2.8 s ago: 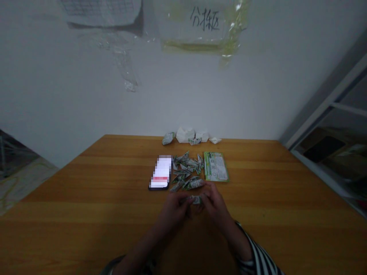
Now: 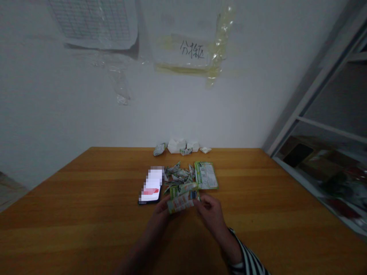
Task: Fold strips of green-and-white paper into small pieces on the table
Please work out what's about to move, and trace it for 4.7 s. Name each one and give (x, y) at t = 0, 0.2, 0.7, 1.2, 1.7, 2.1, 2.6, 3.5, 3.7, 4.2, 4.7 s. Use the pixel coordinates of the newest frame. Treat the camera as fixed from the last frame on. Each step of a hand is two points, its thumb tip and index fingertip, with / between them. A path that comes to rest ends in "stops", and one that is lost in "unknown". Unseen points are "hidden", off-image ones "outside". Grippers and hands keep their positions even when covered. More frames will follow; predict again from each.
left hand: (179, 202)/(180, 195) (174, 195)/(182, 193) (178, 199)/(183, 195) (178, 200)/(182, 198) (175, 198)/(178, 199) stops
right hand: (195, 200)/(200, 211) (197, 199)/(202, 210) (196, 202)/(202, 213) (197, 202)/(202, 214) (195, 200)/(200, 198) (191, 204)/(191, 203) (193, 204)/(192, 201) (198, 199)/(200, 203) (197, 200)/(198, 206) stops

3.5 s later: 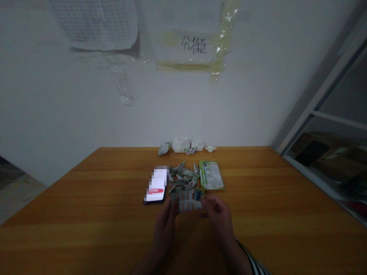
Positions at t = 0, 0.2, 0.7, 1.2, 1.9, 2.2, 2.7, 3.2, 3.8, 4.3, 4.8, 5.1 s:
green-and-white printed paper sheet: (188, 201) (188, 201) (188, 201) (188, 202) (190, 203) (196, 214) (191, 208) (191, 208) (193, 204) (190, 211) (185, 214) (194, 204)
left hand: (177, 202)/(178, 198) (177, 202)/(179, 199) (177, 200)/(179, 200) (177, 201)/(182, 200) (179, 201)/(182, 200) (183, 208)/(186, 205) (187, 201)/(189, 203) (187, 201)/(188, 203) (199, 216)/(199, 208) (184, 199)/(186, 208) (179, 196)/(178, 202) (186, 210)/(189, 197)
right hand: (203, 201)/(205, 204) (202, 202)/(203, 208) (202, 201)/(203, 208) (202, 201)/(204, 208) (201, 200)/(201, 197) (202, 203)/(204, 214) (199, 204)/(199, 214) (201, 203)/(199, 215) (203, 203)/(199, 212) (198, 206)/(194, 216) (195, 214)/(187, 212) (203, 206)/(198, 204)

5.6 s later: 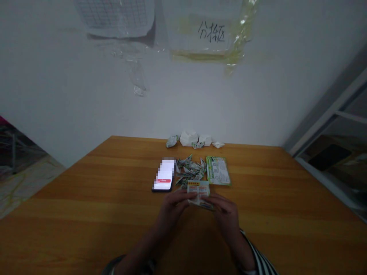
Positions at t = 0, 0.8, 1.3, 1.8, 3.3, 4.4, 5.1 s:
green-and-white printed paper sheet: (199, 194) (204, 201) (203, 201) (202, 193) (199, 197) (198, 208) (198, 204)
left hand: (191, 200)/(196, 196) (200, 211)/(197, 193) (199, 212)/(196, 197) (195, 195)/(192, 200) (193, 194)/(197, 199) (194, 196)/(193, 206) (196, 198)/(193, 208)
right hand: (209, 204)/(203, 200) (214, 204)/(210, 209) (214, 204)/(210, 206) (209, 199)/(213, 209) (204, 201)/(209, 210) (203, 202)/(201, 213) (203, 199)/(202, 211)

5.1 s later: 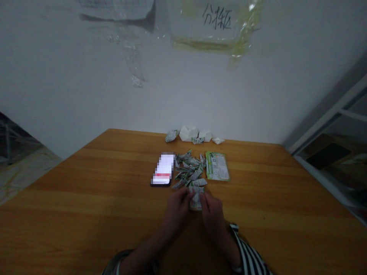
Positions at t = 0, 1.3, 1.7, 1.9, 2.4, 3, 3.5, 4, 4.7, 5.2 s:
green-and-white printed paper sheet: (196, 199) (194, 215) (194, 217) (192, 214) (191, 220) (198, 204) (198, 202) (199, 201) (200, 207) (199, 205)
left hand: (194, 192)/(191, 203) (194, 204)/(193, 214) unknown
right hand: (202, 193)/(200, 205) (199, 208)/(197, 203) (200, 209)/(201, 212) (199, 210)/(199, 211) (198, 221)/(197, 217) (200, 198)/(199, 199) (202, 194)/(200, 197) (203, 193)/(203, 199) (204, 193)/(206, 201) (201, 196)/(196, 201)

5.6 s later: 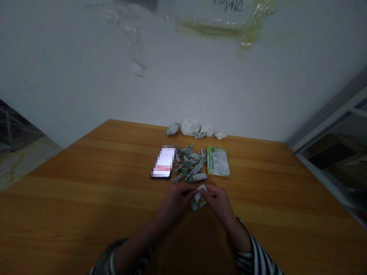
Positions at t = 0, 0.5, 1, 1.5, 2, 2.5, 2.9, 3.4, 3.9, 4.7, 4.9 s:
green-and-white printed paper sheet: (199, 198) (200, 197) (195, 199) (193, 191) (197, 190) (201, 186) (202, 184) (202, 183) (202, 184) (201, 184) (202, 188)
left hand: (198, 192)/(202, 193) (198, 191)/(198, 195) (189, 189)/(189, 193) (188, 181)/(186, 186) (194, 184)/(196, 185) (198, 197)/(201, 182) (198, 188)/(202, 181) (196, 185)/(198, 180) (197, 184)/(199, 183) (195, 184)/(199, 182) (197, 187)/(199, 193)
right hand: (200, 190)/(195, 193) (199, 190)/(200, 199) (190, 204)/(192, 204) (193, 197)/(194, 197) (202, 192)/(196, 190) (207, 189)/(201, 190) (204, 187)/(205, 192) (202, 186)/(202, 191) (201, 185)/(203, 191) (202, 184)/(206, 192) (202, 185)/(206, 193)

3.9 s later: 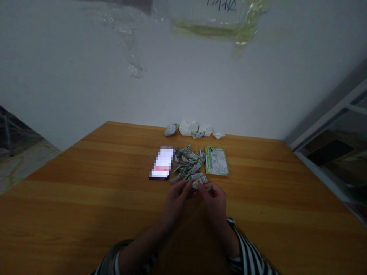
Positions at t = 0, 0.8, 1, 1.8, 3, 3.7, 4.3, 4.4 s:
green-and-white printed paper sheet: (200, 183) (199, 184) (200, 187) (203, 184) (196, 191) (193, 198) stops
left hand: (194, 183)/(197, 183) (193, 184)/(197, 181) (195, 187)/(198, 193) (196, 186)/(195, 196) (195, 187)/(198, 189) (193, 186)/(198, 201) (195, 189)/(196, 198) (195, 191)/(195, 201)
right hand: (199, 184)/(201, 190) (200, 184)/(204, 192) (200, 184)/(204, 193) (199, 184)/(201, 175) (201, 187)/(198, 190) (201, 195)/(195, 194) (196, 194)/(194, 185) (196, 191)/(195, 192)

